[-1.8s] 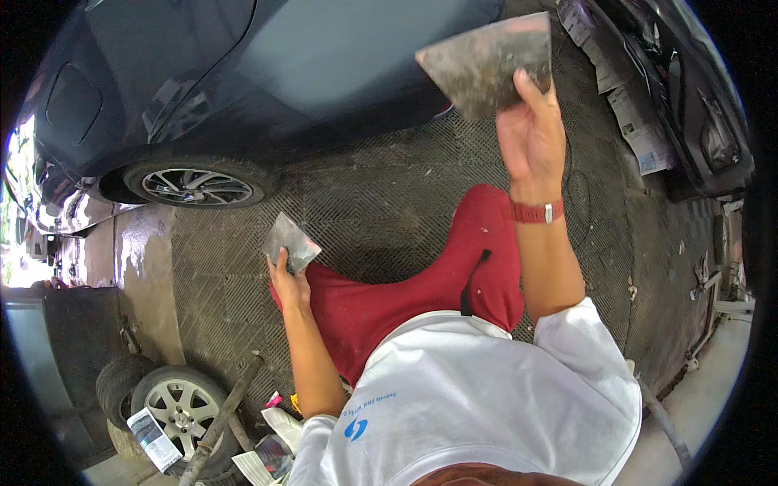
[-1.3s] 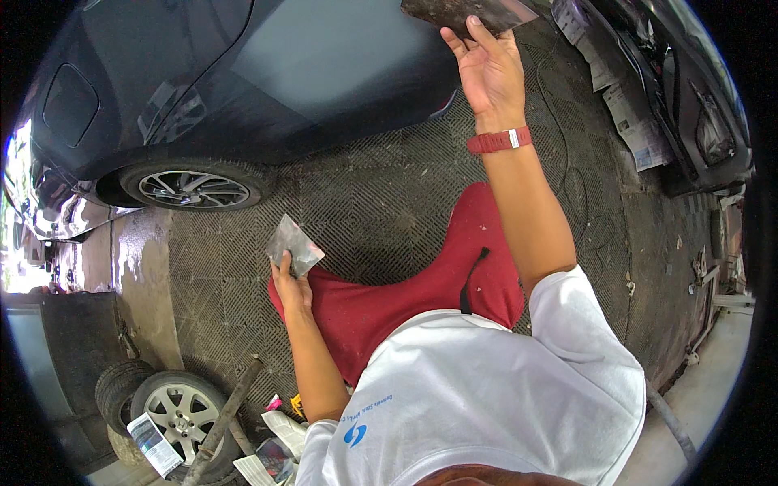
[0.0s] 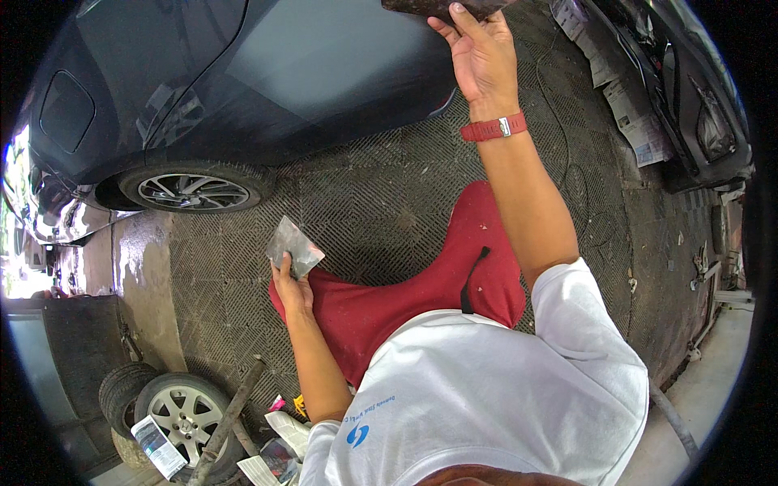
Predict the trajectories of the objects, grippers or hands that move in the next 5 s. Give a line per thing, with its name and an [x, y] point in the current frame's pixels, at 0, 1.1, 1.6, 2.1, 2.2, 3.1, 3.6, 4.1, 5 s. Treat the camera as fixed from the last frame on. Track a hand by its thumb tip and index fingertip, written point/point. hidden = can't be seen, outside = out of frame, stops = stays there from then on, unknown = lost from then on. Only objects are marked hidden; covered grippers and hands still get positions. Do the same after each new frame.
metal putty spreader: [294, 247] [293, 246] [293, 246] [293, 246] [293, 248] [292, 249] [298, 243] [298, 201] [286, 210]
metal putty spreader: [445, 6] [443, 4] [444, 3] [465, 8] [448, 22] [373, 121] [423, 175] [402, 181] [405, 170]
left hand: [285, 253]/[279, 243] [285, 253]/[280, 244] [285, 253]/[278, 244] [285, 254]/[279, 245] [285, 254]/[279, 244] [284, 255]/[279, 246] [288, 249]/[281, 237] [295, 210]/[280, 197] [274, 224]/[259, 212]
right hand: [459, 3]/outside [457, 1]/outside [459, 0]/outside [479, 11]/outside [468, 33]/[466, 11] [399, 122]/[393, 102] [454, 166]/[429, 156] [394, 232]/[376, 212] [399, 214]/[379, 195]

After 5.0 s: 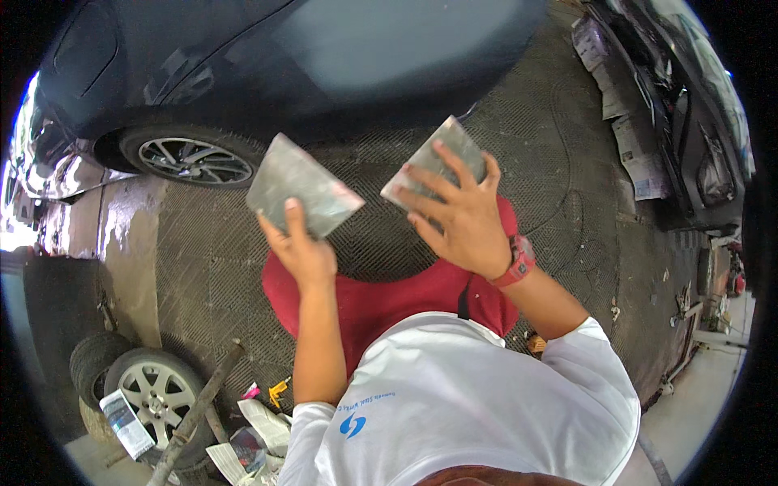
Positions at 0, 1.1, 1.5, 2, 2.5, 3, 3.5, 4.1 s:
metal putty spreader: [301, 190] [320, 230] [320, 231] [322, 230] [321, 231] [320, 230] [321, 230] [325, 197]
metal putty spreader: [435, 168] [502, 12] [506, 19] [505, 18] [500, 21] [494, 16] [493, 16] [399, 206]
left hand: [288, 202]/[272, 188] [312, 232]/[304, 223] [311, 232]/[304, 222] [312, 233]/[304, 222] [312, 233]/[304, 222] [312, 233]/[305, 223] [312, 233]/[305, 222] [319, 205]/[301, 190]
right hand: [422, 210]/[406, 188] [474, 42]/[453, 12] [479, 48]/[459, 20] [475, 46]/[458, 20] [471, 49]/[453, 23] [466, 43]/[450, 20] [462, 45]/[445, 20] [410, 231]/[393, 205]

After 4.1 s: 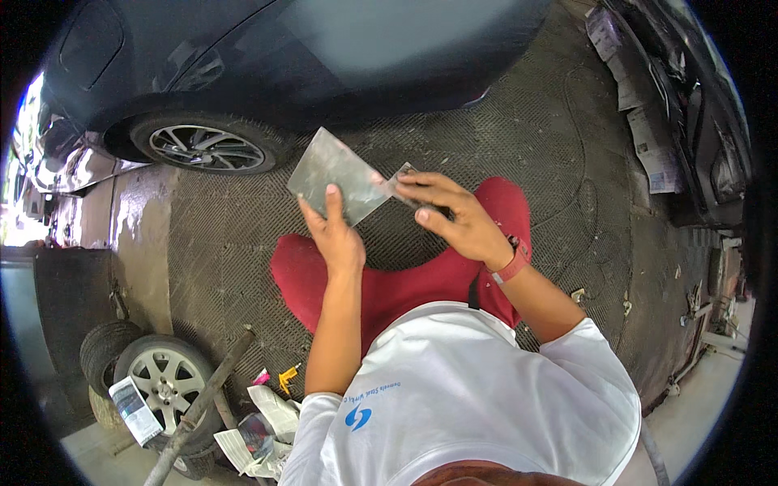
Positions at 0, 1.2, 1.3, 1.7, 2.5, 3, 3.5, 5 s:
metal putty spreader: [337, 180] [322, 174] [316, 176] [321, 215] [326, 215] stops
metal putty spreader: [411, 188] [437, 161] [443, 154] [513, 16] [501, 1] [505, 6] [499, 2] [498, 10]
left hand: [330, 188]/[313, 174] [318, 186]/[292, 173] [308, 188]/[285, 176] [313, 219]/[305, 209] [317, 217]/[308, 207] stops
right hand: [422, 213]/[405, 187] [425, 206]/[407, 186] [432, 194]/[414, 173] [477, 43]/[465, 17] [472, 26]/outside [472, 30]/[457, 6] [469, 28]/[451, 0] [464, 38]/[450, 11]

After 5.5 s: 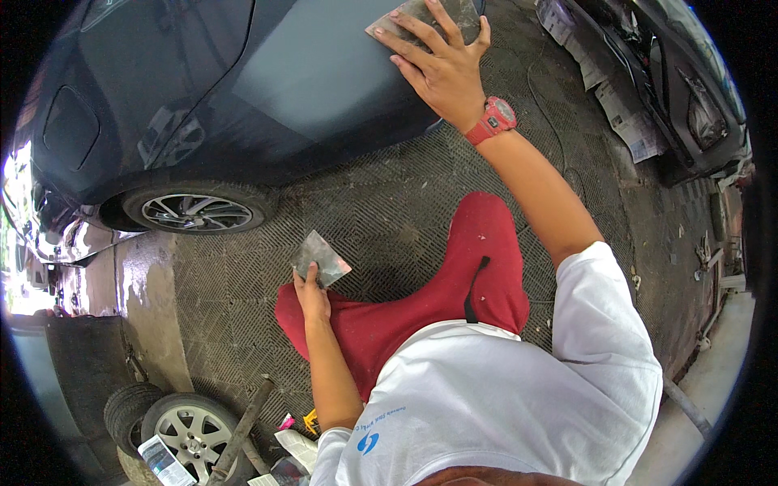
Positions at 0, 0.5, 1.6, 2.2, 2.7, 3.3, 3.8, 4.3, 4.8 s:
metal putty spreader: [320, 260] [320, 260] [300, 215] [293, 250] [324, 261] stops
metal putty spreader: [425, 23] [425, 21] [419, 184] [434, 111] [407, 62] [406, 61] [398, 60] [401, 64] [405, 68]
left hand: [311, 264]/[302, 255] [312, 263]/[302, 255] [293, 227]/[274, 214] [287, 258]/[275, 248] [318, 264]/[308, 257] stops
right hand: [400, 59]/[378, 34] [400, 57]/[380, 30] [410, 232]/[390, 211] [401, 147]/[391, 124] [370, 89]/[359, 67] [368, 87]/[360, 65] [361, 88]/[351, 65] unknown

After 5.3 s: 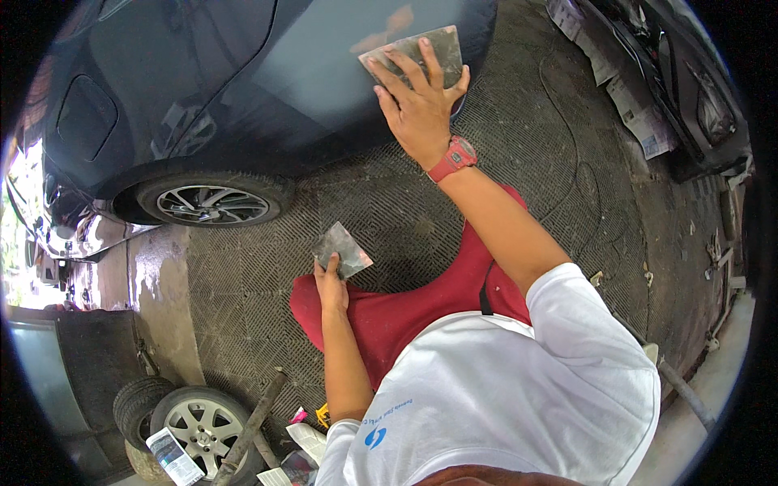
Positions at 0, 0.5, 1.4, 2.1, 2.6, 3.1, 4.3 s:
metal putty spreader: [342, 252] [343, 251] [339, 255] [374, 241] [348, 232] [347, 235] [319, 215]
metal putty spreader: [416, 62] [417, 61] [459, 166] [423, 207] [393, 260] [421, 236] [425, 194]
left hand: [335, 254]/[323, 247] [335, 255]/[324, 246] [333, 257]/[322, 248] [362, 242]/[352, 228] [345, 242]/[335, 231] [344, 240]/[333, 228] [315, 221]/[298, 213]
right hand: [380, 89]/[371, 66] [384, 88]/[376, 64] [469, 168]/[463, 146] [427, 233]/[402, 215] [422, 274]/[382, 275] [436, 255]/[406, 236] [446, 206]/[426, 181]

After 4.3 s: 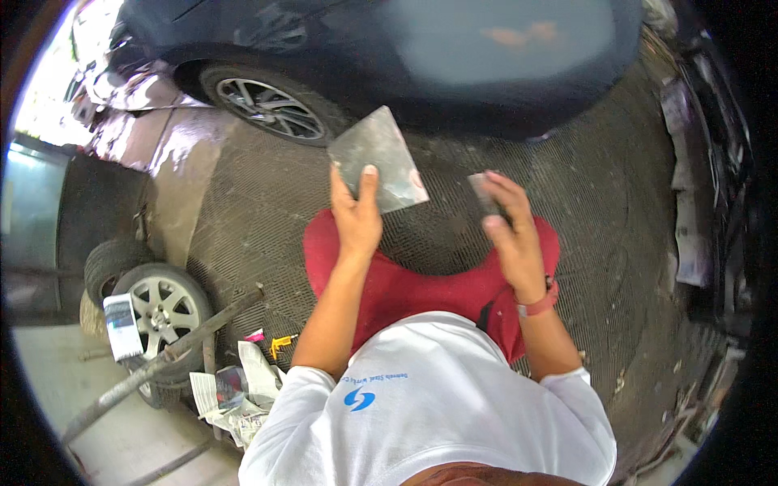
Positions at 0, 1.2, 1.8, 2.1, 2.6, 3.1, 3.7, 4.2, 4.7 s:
metal putty spreader: [378, 163] [378, 159] [380, 211] stops
metal putty spreader: [486, 197] [477, 185] [590, 60] [585, 55] [583, 55] [584, 55] [582, 58] [608, 73] [606, 59]
left hand: [372, 167]/[359, 150] [367, 169]/[352, 151] [372, 210]/[369, 198] stops
right hand: [499, 218]/[493, 185] [458, 228]/[442, 204] [554, 80]/[548, 50] [550, 75]/[543, 45] [548, 74]/[539, 44] [548, 72]/[542, 43] [545, 75]/[538, 45] [574, 78]/[578, 48] [572, 65]/[579, 34]

